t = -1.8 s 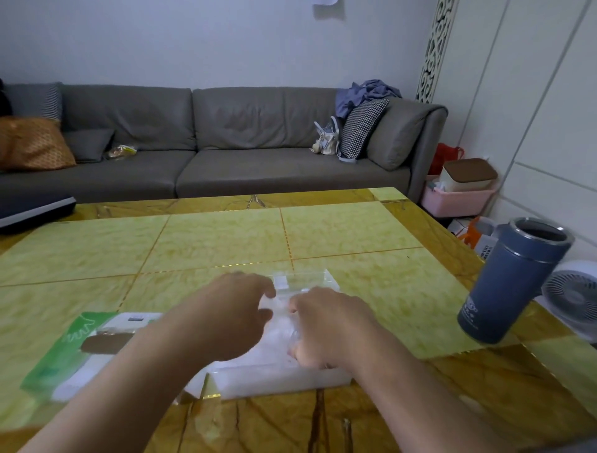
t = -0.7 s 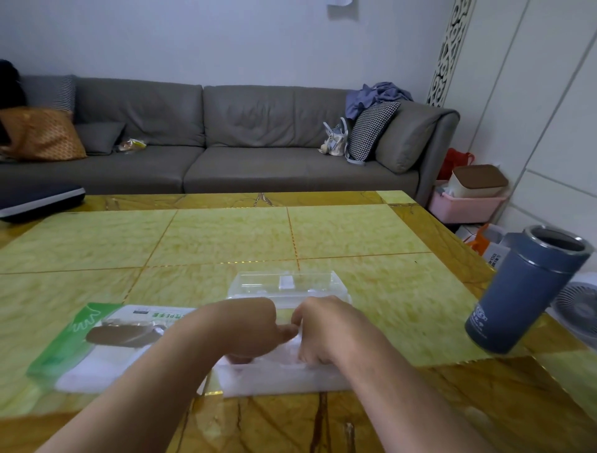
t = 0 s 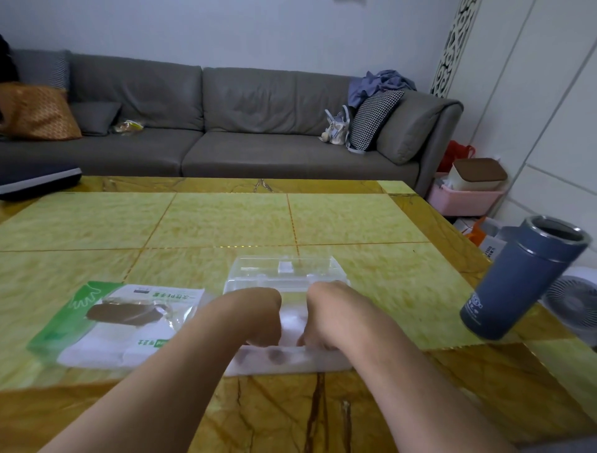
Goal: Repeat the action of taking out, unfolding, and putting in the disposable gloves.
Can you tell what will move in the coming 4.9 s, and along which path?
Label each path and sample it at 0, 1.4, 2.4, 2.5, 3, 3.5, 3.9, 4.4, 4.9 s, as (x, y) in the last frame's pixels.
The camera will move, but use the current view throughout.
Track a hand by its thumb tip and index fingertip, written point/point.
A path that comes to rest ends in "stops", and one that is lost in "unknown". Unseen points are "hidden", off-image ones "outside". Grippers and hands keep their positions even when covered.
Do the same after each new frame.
clear disposable plastic glove: hidden hidden (132, 308) (127, 304) (92, 248) (196, 261) (208, 273) (215, 284) (208, 261)
left hand: (265, 332)/(268, 320) (264, 302)/(258, 292) (116, 294)/(124, 296) (114, 284)/(113, 278) (45, 218)/(44, 204) (148, 250)/(149, 244) (189, 272)/(189, 279) (181, 268)/(178, 243) (151, 251)/(166, 265)
right hand: (317, 340)/(323, 334) (311, 308)/(312, 312) (169, 365)/(140, 338) (171, 364)/(145, 343) (161, 361)/(144, 334) (201, 247)/(186, 262) (232, 259)/(214, 229) (281, 225)/(268, 239) (252, 263)/(252, 263)

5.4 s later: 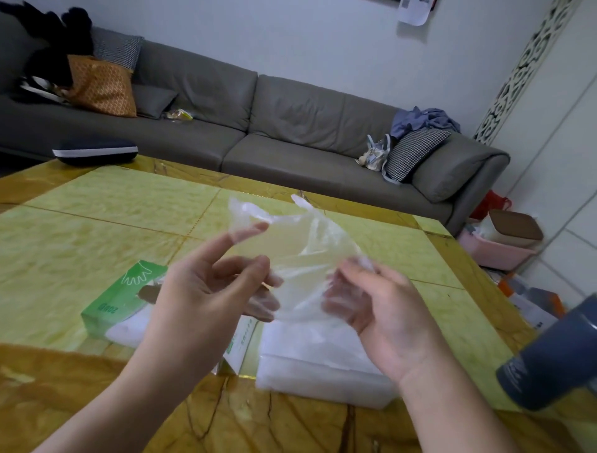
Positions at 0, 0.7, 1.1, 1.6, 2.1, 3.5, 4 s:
clear disposable plastic glove: (300, 266) (348, 351) (360, 346) (338, 344) (347, 348) (330, 349) (325, 337)
left hand: (263, 264)/(268, 228) (344, 334)/(348, 306) (341, 357)/(338, 317) (338, 354)/(343, 327) (355, 328)/(350, 314) (308, 356)/(299, 343) (279, 290)/(311, 277)
right hand: (335, 268)/(332, 270) (366, 309)/(373, 316) (402, 327)/(401, 313) (353, 353)/(350, 341) (342, 369)/(337, 335) (347, 368)/(333, 331) (392, 330)/(362, 308)

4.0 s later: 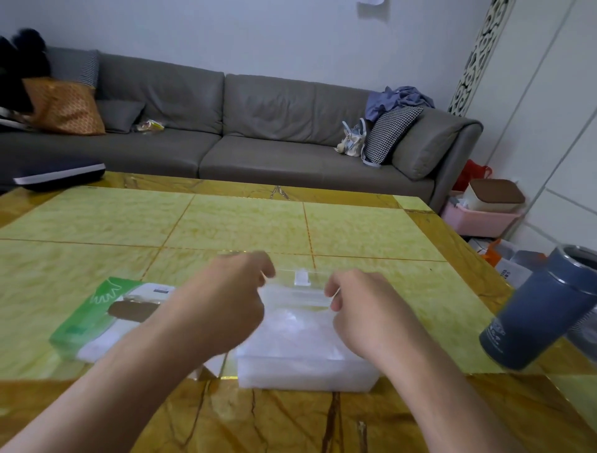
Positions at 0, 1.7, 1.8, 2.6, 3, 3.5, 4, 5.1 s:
clear disposable plastic glove: hidden (110, 258) (120, 256) (239, 272) (239, 277) (259, 296) (240, 292) (324, 317)
left hand: (242, 287)/(275, 270) (95, 218)/(109, 227) (98, 219)/(121, 228) (138, 217)/(234, 260) (224, 292)/(236, 289) (230, 305)/(244, 294) (192, 261)/(214, 271) (307, 275)/(321, 270)
right hand: (361, 311)/(332, 294) (184, 368)/(171, 356) (176, 357)/(162, 339) (290, 249)/(285, 265) (271, 243)/(275, 259) (330, 234)/(308, 254) (277, 283)/(280, 291) (357, 292)/(360, 309)

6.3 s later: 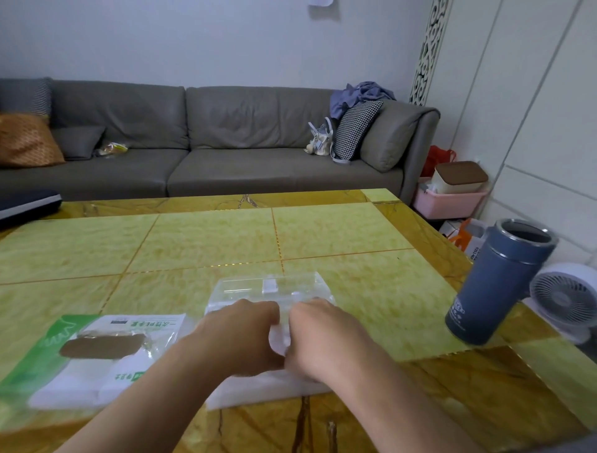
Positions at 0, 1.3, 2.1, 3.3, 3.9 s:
clear disposable plastic glove: (282, 336) (279, 343) (280, 348) (242, 338) hidden
left hand: (291, 360)/(279, 325) (285, 336)/(301, 301) (266, 371)/(251, 349) (154, 290)/(177, 285) (109, 356)/(99, 381)
right hand: (302, 343)/(308, 346) (306, 353)/(293, 331) (303, 362)/(310, 358) (277, 300)/(251, 284) (157, 416)/(149, 390)

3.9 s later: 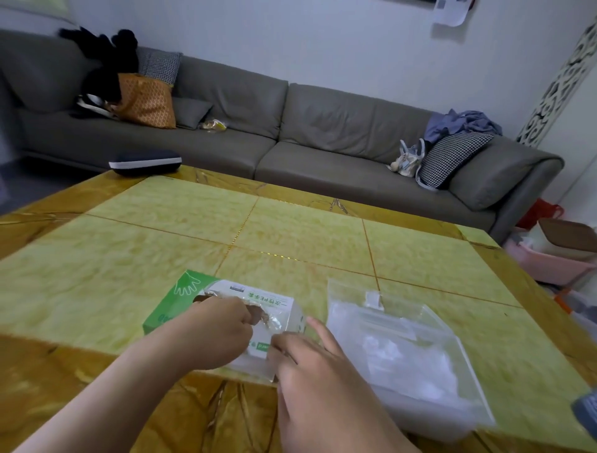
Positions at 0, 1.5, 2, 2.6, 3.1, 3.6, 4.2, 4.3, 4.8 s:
clear disposable plastic glove: hidden (301, 279) (340, 271) (334, 291) (349, 288) (357, 288) (349, 307) (350, 297) (344, 341)
left hand: (238, 323)/(228, 344) (299, 253)/(317, 274) (368, 306)/(365, 310) (319, 314)/(342, 317) (294, 310)/(319, 292) (326, 298)/(329, 300) (290, 259)/(302, 275) (275, 247)/(295, 268) (331, 306)/(324, 308)
right hand: (286, 401)/(271, 370) (323, 309)/(330, 312) (341, 302)/(354, 300) (352, 296)/(364, 310) (383, 289)/(378, 313) (389, 277)/(374, 296) (381, 305)/(371, 307) (384, 304)/(374, 305) (369, 317)/(361, 325)

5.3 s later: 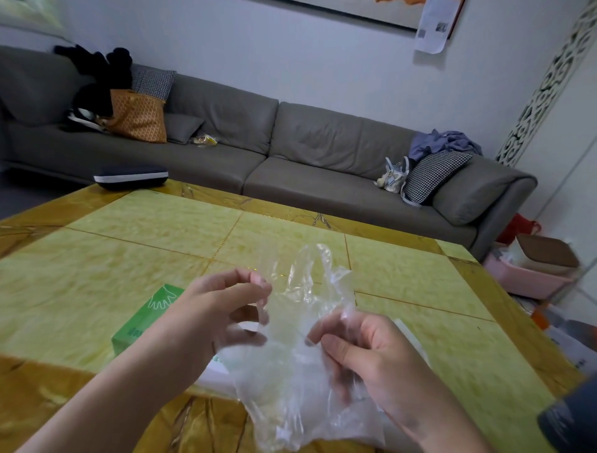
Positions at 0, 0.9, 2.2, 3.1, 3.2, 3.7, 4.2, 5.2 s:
clear disposable plastic glove: (294, 355) (306, 361) (359, 324) (387, 375) (385, 375) (364, 368) (362, 375) (357, 382)
left hand: (278, 296)/(269, 295) (291, 319)/(288, 324) (292, 291)/(305, 299) (385, 383)/(364, 342) (386, 392)/(364, 349) (373, 399)/(364, 360) (353, 371)/(358, 369) (330, 367)/(338, 370)
right hand: (324, 339)/(312, 344) (325, 349)/(318, 356) (411, 309)/(404, 322) (427, 355)/(440, 369) (428, 362)/(432, 354) (384, 395)/(383, 386) (373, 392)/(357, 363) (366, 414)/(354, 366)

